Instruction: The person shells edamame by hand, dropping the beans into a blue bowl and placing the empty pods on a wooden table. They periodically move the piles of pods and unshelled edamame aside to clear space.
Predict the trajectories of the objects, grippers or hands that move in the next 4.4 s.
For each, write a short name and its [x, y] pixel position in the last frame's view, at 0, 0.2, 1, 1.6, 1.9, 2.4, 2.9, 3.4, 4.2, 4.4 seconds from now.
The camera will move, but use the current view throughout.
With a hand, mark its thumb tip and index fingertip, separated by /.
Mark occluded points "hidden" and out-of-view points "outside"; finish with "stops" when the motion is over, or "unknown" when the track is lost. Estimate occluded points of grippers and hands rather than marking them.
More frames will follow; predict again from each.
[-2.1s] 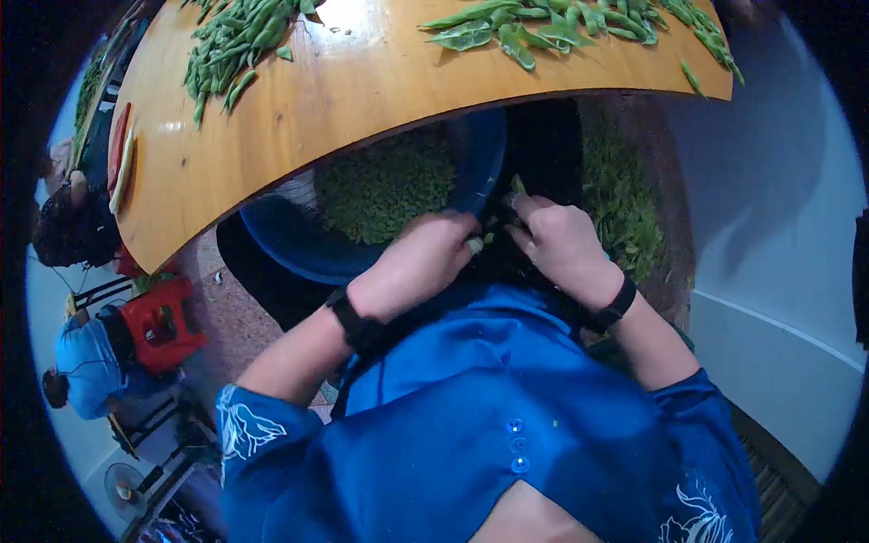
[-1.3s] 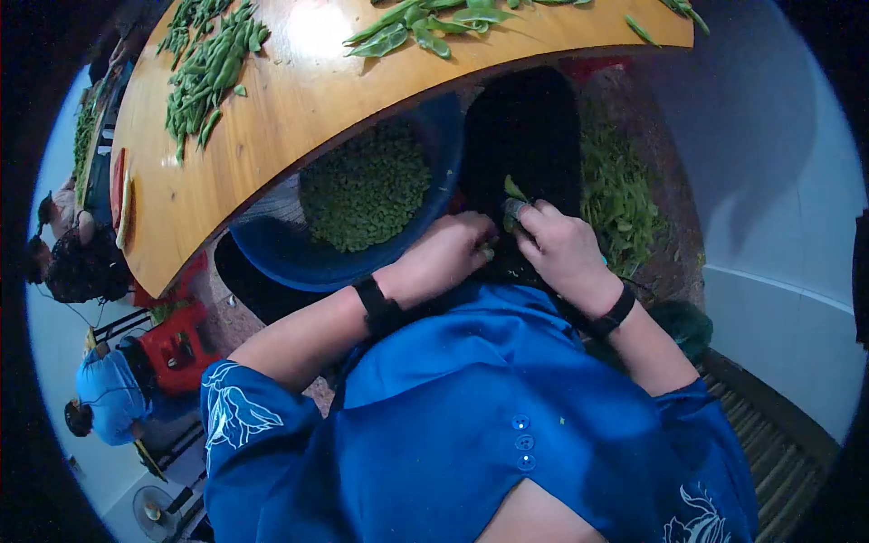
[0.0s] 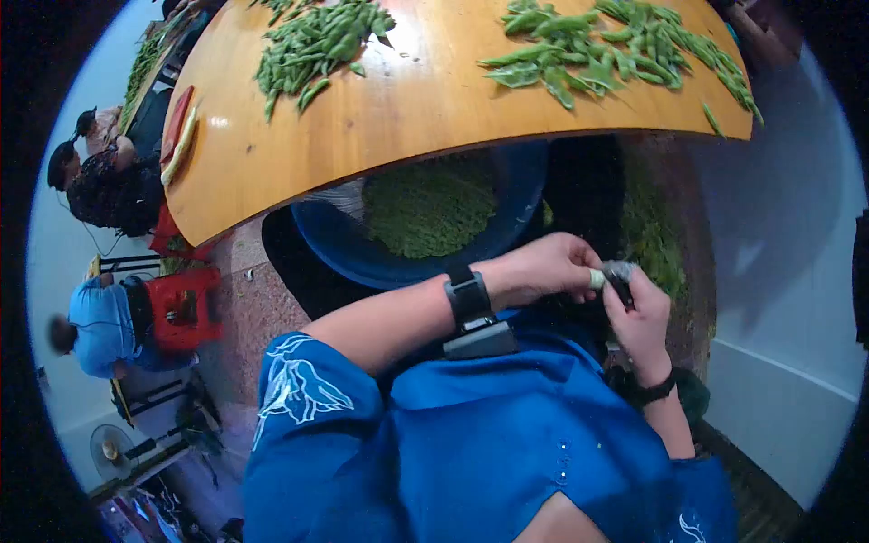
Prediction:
blue plastic bowl: [421, 201] [421, 201] [435, 228] [443, 229] [434, 240] [432, 243] [440, 231] [428, 232] stops
small teal-handled knife: [619, 288] [629, 291] hidden hidden hidden hidden [537, 310] [566, 288] [531, 311] [522, 311]
left hand: [602, 281]/[598, 280] [559, 266]/[567, 256] [377, 314]/[402, 301] [350, 273]/[303, 234] [316, 253]/[286, 214] [307, 228]/[296, 202] [310, 105]/[313, 85] [349, 64]/[343, 52] [431, 215]/[443, 169] [437, 216]/[444, 179]
right hand: [604, 288]/[609, 269] [618, 289]/[624, 283] [569, 210]/[571, 192] [531, 264]/[535, 255] [521, 298]/[523, 289] [465, 326]/[475, 322] [479, 271]/[480, 283] [503, 213]/[485, 198] [465, 218]/[454, 221] [465, 214]/[454, 212]

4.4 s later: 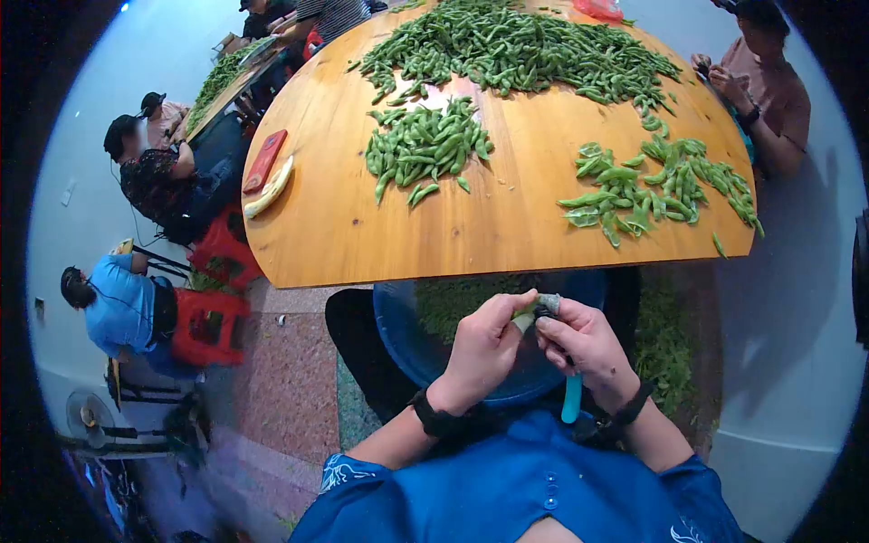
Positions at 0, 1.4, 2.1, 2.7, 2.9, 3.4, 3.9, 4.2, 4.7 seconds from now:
small teal-handled knife: [572, 388] hidden hidden [595, 370] [592, 374] [581, 378] [573, 371] [582, 364] [576, 377]
green edamame pod: [424, 194] [424, 194] [435, 197] [535, 295] [531, 299] [527, 297] [517, 290] [539, 278] [524, 298]
left hand: [520, 318]/[530, 293] [504, 311]/[516, 298] [427, 205]/[431, 198] [526, 310]/[542, 275] [525, 311]/[539, 278] [523, 307]/[533, 280] [505, 293]/[518, 278] [487, 289]/[497, 278] [522, 307]/[522, 297]
right hand: [542, 320]/[533, 317] [546, 308]/[537, 289] [629, 315]/[626, 295] [554, 308]/[546, 318] [550, 312]/[542, 321] [544, 310]/[534, 314] [542, 300]/[527, 291] [555, 293]/[546, 277] [546, 304]/[530, 301]

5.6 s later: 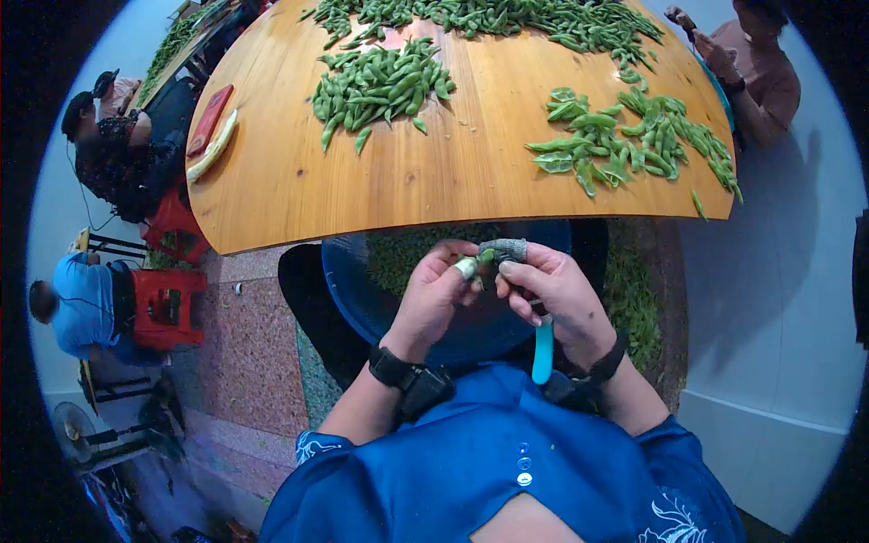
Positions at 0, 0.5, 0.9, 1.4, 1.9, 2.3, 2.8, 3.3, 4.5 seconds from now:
small teal-handled knife: [543, 339] [541, 336] [514, 233] [532, 174] [526, 139] [507, 167] [555, 216] [553, 215] [573, 215]
green edamame pod: [486, 257] [470, 248] [481, 226] [502, 156] [489, 130] [499, 145] [511, 128] [470, 128] [511, 119]
left hand: [467, 263]/[474, 253] [467, 253]/[478, 249] [463, 215]/[488, 208] [484, 159]/[514, 157] [475, 142]/[487, 140] [487, 153]/[493, 159] [458, 128]/[476, 128] [434, 121]/[459, 113] [440, 128]/[467, 121]
right hand: [507, 264]/[490, 258] [491, 269]/[475, 258] [495, 237]/[498, 222] [515, 182]/[519, 176] [509, 142]/[517, 152] [503, 169]/[513, 162] [519, 139]/[520, 144] [499, 132]/[509, 132] [516, 127]/[524, 126]

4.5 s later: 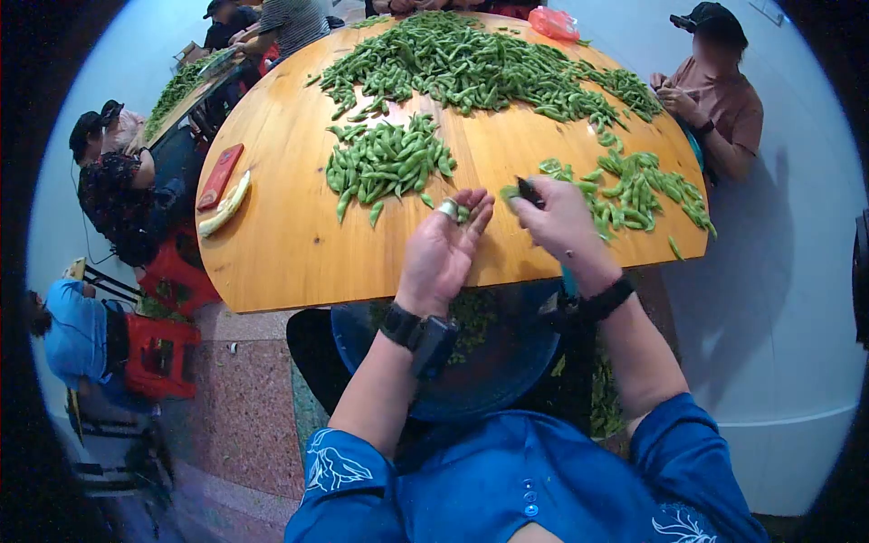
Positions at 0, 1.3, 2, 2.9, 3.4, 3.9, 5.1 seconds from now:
small teal-handled knife: [566, 274] [560, 281] [554, 310] [568, 325] [534, 277] hidden [519, 283]
green edamame pod: hidden [482, 196] [491, 227] [495, 251] [494, 254] [494, 264] [498, 300]
left hand: [449, 204]/[472, 198] [476, 207]/[479, 193] [487, 243]/[487, 222] [475, 261]/[480, 249] [499, 260]/[490, 253] [477, 275]/[481, 267] [481, 281]/[495, 280]
right hand: [515, 202]/[520, 200] [508, 211]/[494, 219] [508, 236]/[494, 238] [521, 259]/[501, 259] [519, 272]/[510, 267] [526, 284]/[515, 268] [510, 298]/[517, 294]

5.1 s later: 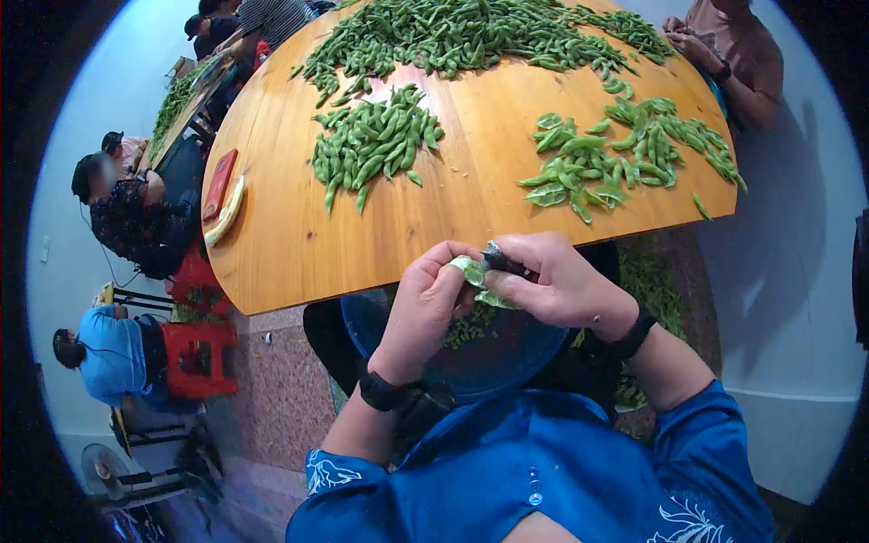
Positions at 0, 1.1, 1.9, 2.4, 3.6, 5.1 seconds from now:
small teal-handled knife: [508, 265] hidden hidden [579, 314] [574, 338] [541, 332]
green edamame pod: hidden hidden hidden [483, 228] [484, 263] [478, 269]
left hand: [466, 265]/[483, 262] [473, 280]/[476, 267] [365, 176]/[359, 165] [481, 253]/[479, 207] [477, 262]/[494, 237] [464, 272]/[489, 258]
right hand: [496, 284]/[507, 276] [516, 229]/[523, 224] [558, 173]/[545, 170] [509, 239]/[508, 261] [506, 270]/[487, 268] [498, 270]/[502, 268]

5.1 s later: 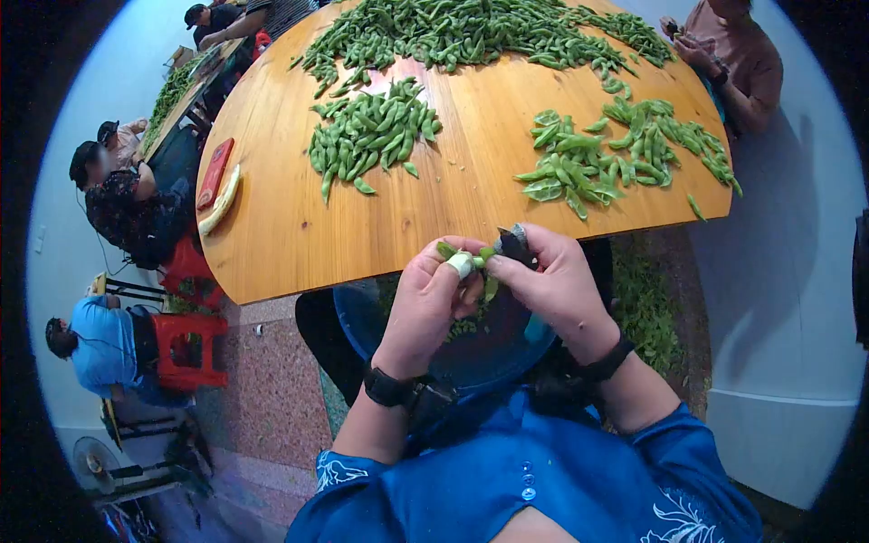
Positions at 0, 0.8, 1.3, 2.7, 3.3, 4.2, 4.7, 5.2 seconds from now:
small teal-handled knife: [535, 324] [532, 335] [507, 278] [595, 288] [551, 331] [555, 356] stops
green edamame pod: [474, 261] [473, 276] [458, 275] hidden hidden hidden hidden hidden
green edamame pod: [364, 187] [364, 187] [364, 187] [365, 190] [468, 252] [478, 285] [478, 280] [477, 290]
left hand: [460, 264]/[484, 250] [452, 277]/[476, 266] [449, 276]/[477, 263] [353, 198]/[360, 181] [464, 270]/[464, 237] [465, 291]/[475, 265] [470, 290]/[475, 265] [464, 302]/[476, 275]
right hand: [493, 262]/[497, 261] [489, 276]/[492, 274] [485, 285]/[498, 284] [559, 209]/[540, 197] [490, 266]/[475, 274] [501, 291]/[490, 296] [500, 296]/[493, 307] [500, 299]/[492, 305]

